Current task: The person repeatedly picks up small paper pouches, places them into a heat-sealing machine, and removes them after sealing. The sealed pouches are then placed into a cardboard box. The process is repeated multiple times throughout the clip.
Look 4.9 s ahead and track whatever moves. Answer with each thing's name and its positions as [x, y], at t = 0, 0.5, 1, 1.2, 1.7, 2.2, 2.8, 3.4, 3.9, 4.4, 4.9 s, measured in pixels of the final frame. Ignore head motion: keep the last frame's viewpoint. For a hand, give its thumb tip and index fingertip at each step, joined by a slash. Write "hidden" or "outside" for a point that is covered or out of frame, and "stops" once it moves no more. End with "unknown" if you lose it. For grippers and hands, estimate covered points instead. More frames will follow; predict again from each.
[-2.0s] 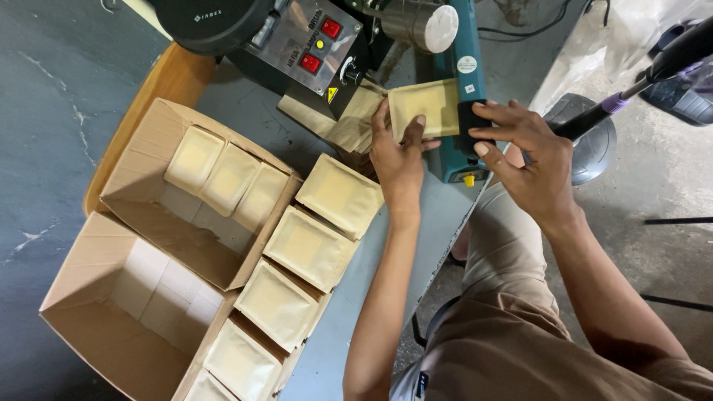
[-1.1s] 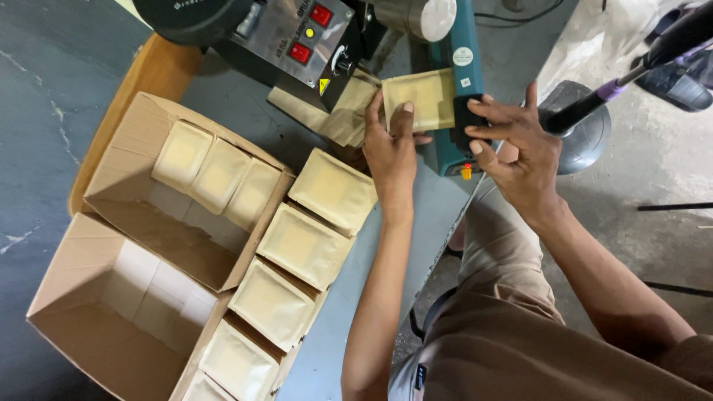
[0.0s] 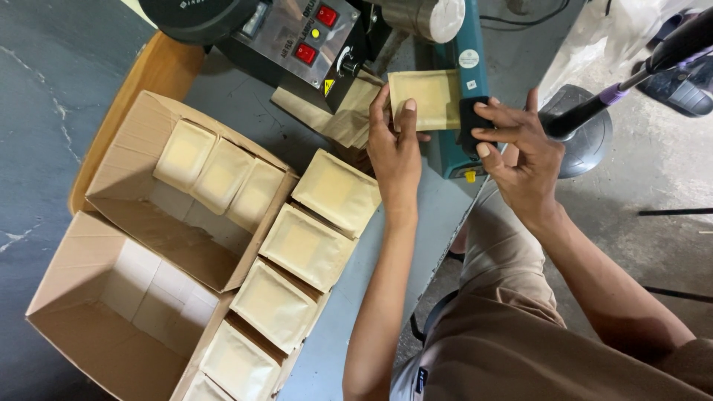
tan paper pouch: [426, 100] [424, 100] [425, 106] [424, 127] [340, 261] [284, 304] [276, 290] [275, 295] [287, 286] [308, 285] [322, 292]
teal heat sealer with lever: [470, 84] [469, 84] [478, 83] [488, 90] [510, 108] stops
left hand: [408, 101]/[388, 83] [418, 102]/[386, 83] [416, 113]/[383, 93] [415, 143]/[380, 121] [336, 299]/[314, 285] [287, 356]/[291, 344] [264, 324]/[258, 311] [252, 353]/[270, 332] [267, 339]/[273, 315] [299, 315]/[304, 325] [307, 308]/[314, 330]
right hand: [478, 141]/[475, 132] [477, 141]/[475, 132] [491, 127]/[482, 121] [502, 129]/[496, 123] [577, 162]/[569, 155] [330, 270]/[341, 269] [275, 232]/[289, 238] [306, 268]/[328, 253] [307, 265]/[313, 250] [319, 263]/[324, 251] [319, 274]/[333, 263]

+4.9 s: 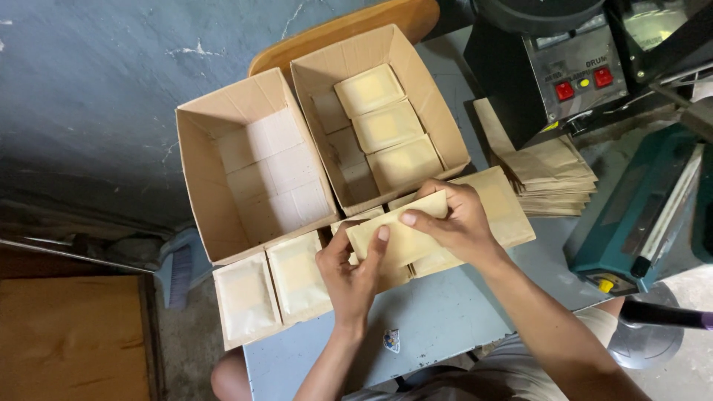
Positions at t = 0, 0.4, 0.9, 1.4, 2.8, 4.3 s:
tan paper pouch: [398, 231] [391, 236] [391, 213] [361, 199] [408, 243] [380, 186]
left hand: [383, 231]/[373, 251] [370, 231]/[366, 254] [366, 222]/[356, 233] [364, 225]/[362, 224] [385, 235]/[385, 258] [394, 225]/[374, 204]
right hand: [404, 217]/[419, 219] [404, 213]/[413, 222] [410, 210]/[413, 204] [394, 223]/[407, 230] [419, 197]/[429, 221] [408, 212]/[417, 211]

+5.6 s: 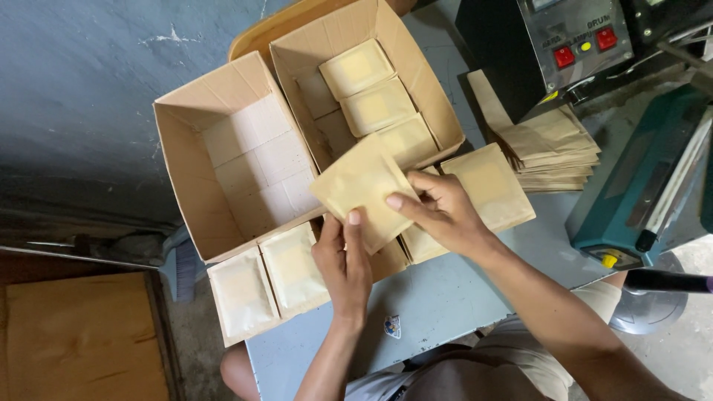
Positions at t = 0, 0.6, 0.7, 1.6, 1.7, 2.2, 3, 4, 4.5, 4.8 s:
tan paper pouch: [365, 193] [382, 216] [373, 220] [390, 217] [391, 216] [394, 220] [361, 224] [362, 194] [380, 209] [409, 179]
left hand: [347, 218]/[361, 221] [342, 213]/[360, 239] [327, 213]/[352, 229] [366, 216]/[379, 223] [391, 222]/[383, 227] [374, 217]/[370, 226] [309, 224]/[332, 226] [343, 212]/[359, 219] [351, 208]/[350, 204] [360, 210]/[356, 211]
right hand: [395, 199]/[393, 203] [413, 186]/[403, 208] [418, 185]/[397, 201] [398, 202]/[408, 196] [394, 205]/[406, 197] [412, 191]/[416, 211] [383, 244]/[384, 235] [410, 188]/[413, 199] [400, 193]/[402, 175] [428, 169]/[451, 134]

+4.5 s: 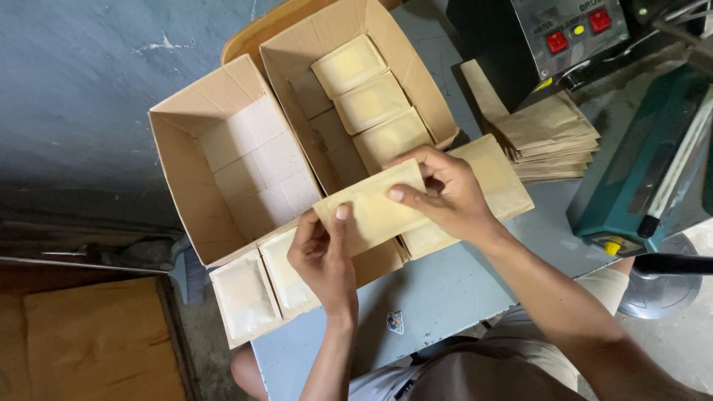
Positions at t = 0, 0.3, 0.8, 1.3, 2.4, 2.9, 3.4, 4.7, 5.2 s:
tan paper pouch: [371, 207] [398, 176] [528, 101] [488, 176] [491, 179] [500, 170] stops
tan paper pouch: [371, 102] [371, 102] [371, 102] [371, 102] [371, 102] [371, 102] [371, 102] [368, 105] [416, 195]
left hand: [341, 208]/[341, 204] [350, 210]/[347, 211] [378, 207]/[377, 198] [441, 231]/[424, 196] [450, 234]/[427, 198] [424, 213]/[389, 176] [422, 220]/[387, 184] [373, 219]/[357, 194] [406, 215]/[388, 201]
right hand: [389, 191]/[391, 172] [416, 165]/[439, 128] [545, 87]/[577, 56] [483, 157]/[498, 116] [488, 157]/[492, 135] [449, 131]/[441, 112] [390, 118]/[364, 100] [385, 107]/[388, 75] [466, 167]/[462, 180]

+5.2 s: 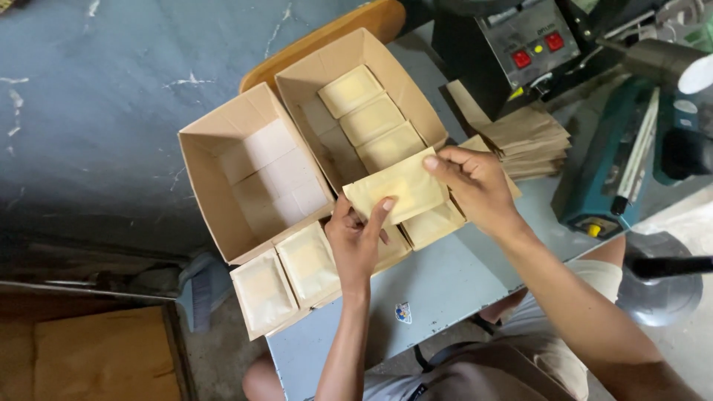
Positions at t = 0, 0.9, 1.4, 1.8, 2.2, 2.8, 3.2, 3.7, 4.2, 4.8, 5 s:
tan paper pouch: [396, 189] [397, 192] [448, 173] [516, 163] [569, 148] [577, 139] [580, 132] [575, 131] [578, 132] stops
teal heat sealer with lever: [635, 150] [635, 150] [635, 150] [635, 150] [635, 135] [635, 127] [633, 127] [621, 136] [619, 140] [616, 147] [618, 147]
left hand: [388, 207]/[372, 197] [391, 201]/[370, 192] [434, 185]/[416, 167] [501, 158]/[478, 139] [556, 140]/[534, 121] [561, 135]/[546, 110] [567, 128]/[556, 102] [564, 129]/[553, 105] [572, 131]/[552, 97] [581, 144]/[568, 111] [573, 164]/[576, 111]
right hand: [435, 163]/[433, 174] [444, 201]/[443, 214] [497, 203]/[508, 231] [679, 187]/[665, 205] [675, 139]/[686, 124] [668, 135]/[668, 125] [661, 138]/[665, 129] [621, 172]/[630, 165] [615, 177]/[624, 170] [616, 185]/[627, 178] [619, 184]/[628, 177]

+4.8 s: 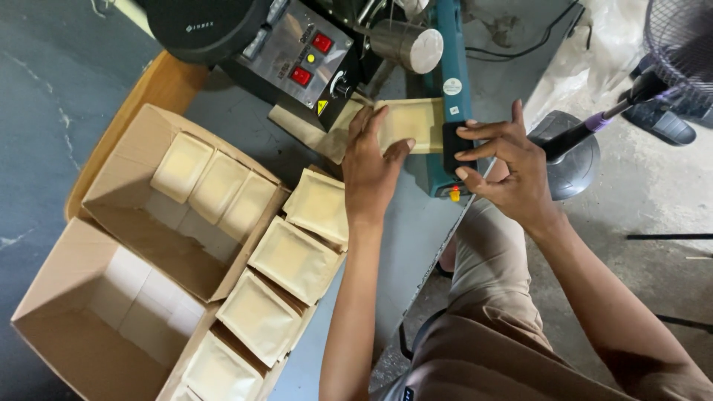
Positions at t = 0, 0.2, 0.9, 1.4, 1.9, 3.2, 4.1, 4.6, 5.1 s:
tan paper pouch: [409, 126] [409, 124] [415, 129] [414, 128] [390, 137] [412, 134] [416, 133] stops
left hand: [412, 137]/[386, 106] [416, 157]/[392, 104] [395, 166]/[404, 116] [397, 163]/[408, 125] [377, 136]/[365, 153] [398, 136]/[375, 112] stops
right hand: [456, 169]/[461, 158] [458, 167]/[462, 157] [463, 172]/[467, 161] [467, 161]/[466, 153] [485, 139]/[483, 127] [461, 165]/[460, 159] [466, 170]/[468, 163] stops

